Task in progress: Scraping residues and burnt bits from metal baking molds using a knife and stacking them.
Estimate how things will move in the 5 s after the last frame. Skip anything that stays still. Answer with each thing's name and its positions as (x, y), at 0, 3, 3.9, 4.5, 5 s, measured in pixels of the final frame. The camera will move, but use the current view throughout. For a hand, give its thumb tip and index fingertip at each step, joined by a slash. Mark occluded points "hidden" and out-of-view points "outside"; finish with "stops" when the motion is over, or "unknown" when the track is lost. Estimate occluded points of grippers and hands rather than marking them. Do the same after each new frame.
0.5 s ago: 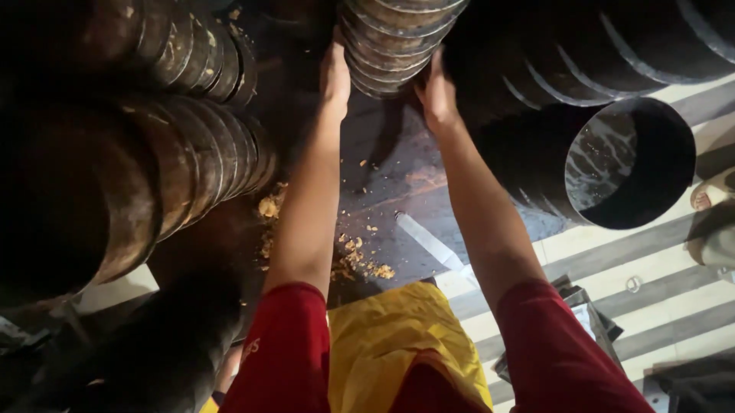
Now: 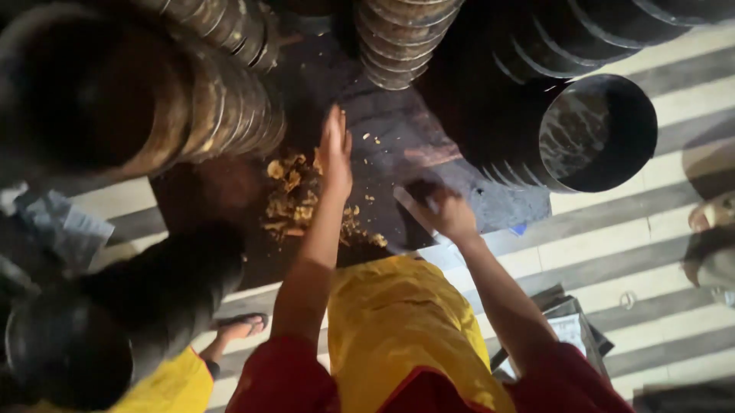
long flat metal knife: (423, 218) (417, 187) (444, 209) (383, 180) (328, 195)
left hand: (322, 122)/(329, 105) outside/(229, 409) (228, 409)/(233, 406) (356, 269)/(359, 260) (355, 229)/(359, 226)
right hand: (418, 198)/(429, 189) (417, 213)/(420, 214) (427, 225)/(430, 224) (383, 194)/(382, 201) (364, 234)/(365, 249)

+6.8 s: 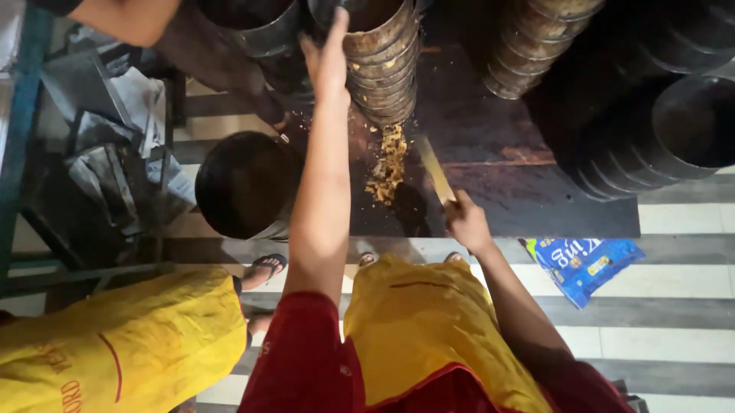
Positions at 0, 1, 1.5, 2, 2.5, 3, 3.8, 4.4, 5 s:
long flat metal knife: (438, 177) (451, 224) (455, 234) (449, 223) (429, 228) (453, 219) (460, 196) (458, 200) (472, 200)
small round metal mold: (363, 18) (438, 190) (442, 187) (442, 191) (445, 187) (440, 190) (444, 190) (439, 190) (446, 183)
left hand: (335, 31)/(315, 21) (433, 182)/(446, 157) (432, 185)/(453, 161) (434, 186)/(456, 162) (431, 184)/(454, 162) (435, 183)/(451, 161) (431, 186)/(443, 160) (443, 171)/(455, 163) (424, 195)/(435, 176)
right hand: (448, 204)/(450, 203) (475, 221)/(476, 229) (454, 253)/(455, 252) (454, 265)/(455, 263) (439, 252)/(439, 247) (467, 232)/(469, 230) (457, 234)/(463, 219) (461, 231)/(465, 222) (471, 205)/(466, 219)

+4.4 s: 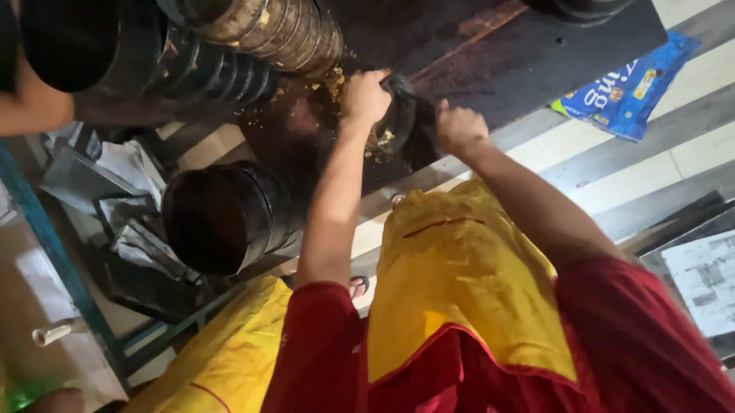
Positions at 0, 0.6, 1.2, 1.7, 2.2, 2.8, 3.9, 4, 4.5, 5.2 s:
long flat metal knife: (423, 104) (428, 103) (431, 137) (416, 137) (431, 101) (468, 150) (418, 98) (422, 129) (422, 120) (423, 107)
small round metal mold: (390, 112) (385, 110) (387, 121) (371, 112) (326, 114) (400, 52) (442, 17) stops
small round metal mold: (211, 14) (211, 14) (211, 14) (211, 14) (211, 14) (211, 14) (370, 112) (375, 105) (380, 110) (385, 105)
left hand: (382, 91)/(390, 74) (372, 134)/(367, 111) (385, 124)/(368, 101) (368, 124)/(347, 113) (304, 134)/(286, 124) (377, 58)/(371, 68) (375, 108)/(376, 70) (378, 108)/(375, 66) (379, 108)/(374, 73) (382, 107)/(379, 73)
right hand: (441, 136)/(442, 122) (431, 110)/(432, 128) (452, 146)/(455, 142) (432, 157)/(429, 151) (419, 118)/(425, 132) (477, 166)/(478, 176) (436, 132)/(440, 123) (435, 136)/(436, 127) (432, 135)/(418, 115) (438, 129)/(442, 126)

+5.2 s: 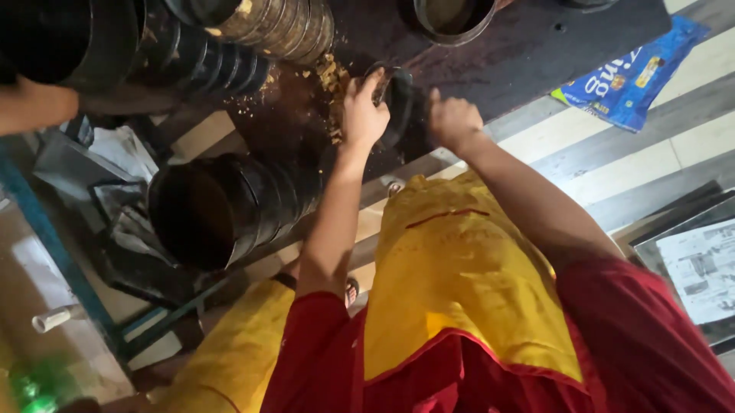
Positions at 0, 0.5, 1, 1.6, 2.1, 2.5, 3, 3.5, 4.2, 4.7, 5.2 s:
long flat metal knife: (420, 101) (433, 96) (435, 93) (439, 90) (353, 114) (360, 113) (398, 81) (409, 80) (452, 140) (382, 118) (427, 132)
small round metal mold: (388, 106) (384, 96) (382, 88) (353, 118) (291, 202) (283, 202) (267, 187) (240, 225) (361, 109) (352, 120) (363, 69)
left hand: (379, 102)/(377, 67) (378, 80)/(388, 53) (371, 106)/(358, 74) (366, 125)/(336, 114) (305, 176)/(275, 149) (289, 175)/(257, 162) (281, 176)/(251, 177) (288, 175)/(259, 188) (362, 123)/(382, 113) (365, 138)/(371, 138) (348, 101)/(351, 104)
right hand: (435, 124)/(439, 121) (452, 124)/(447, 109) (432, 116)/(433, 104) (428, 120)/(433, 131) (385, 136)/(386, 122) (381, 144)/(392, 137) (397, 131)/(407, 138) (393, 118)/(400, 135) (448, 173)/(450, 182) (405, 139)/(411, 127) (445, 152)/(446, 152)

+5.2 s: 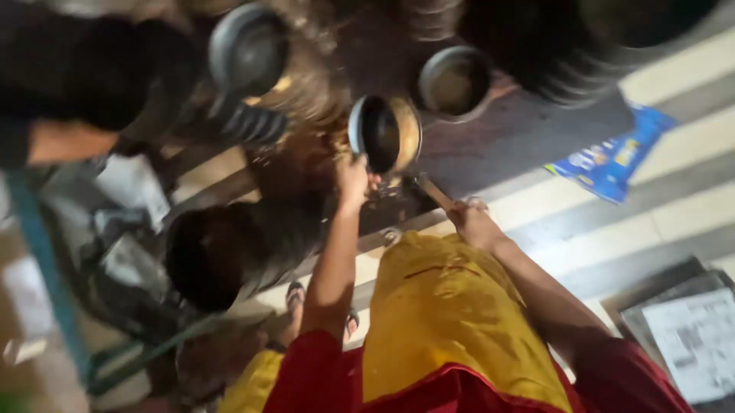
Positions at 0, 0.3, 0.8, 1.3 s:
long flat metal knife: (436, 194) (451, 205) (439, 178) (423, 180)
small round metal mold: (385, 134) (413, 75) stops
small round metal mold: (252, 52) (252, 52) (246, 49) (320, 146)
left hand: (367, 156)/(369, 159) (393, 85)/(388, 103) (252, 95)/(238, 87) (302, 168)/(286, 151)
right hand: (452, 215)/(453, 214) (460, 228)/(462, 224) (451, 202)/(456, 198) (433, 205)/(437, 199)

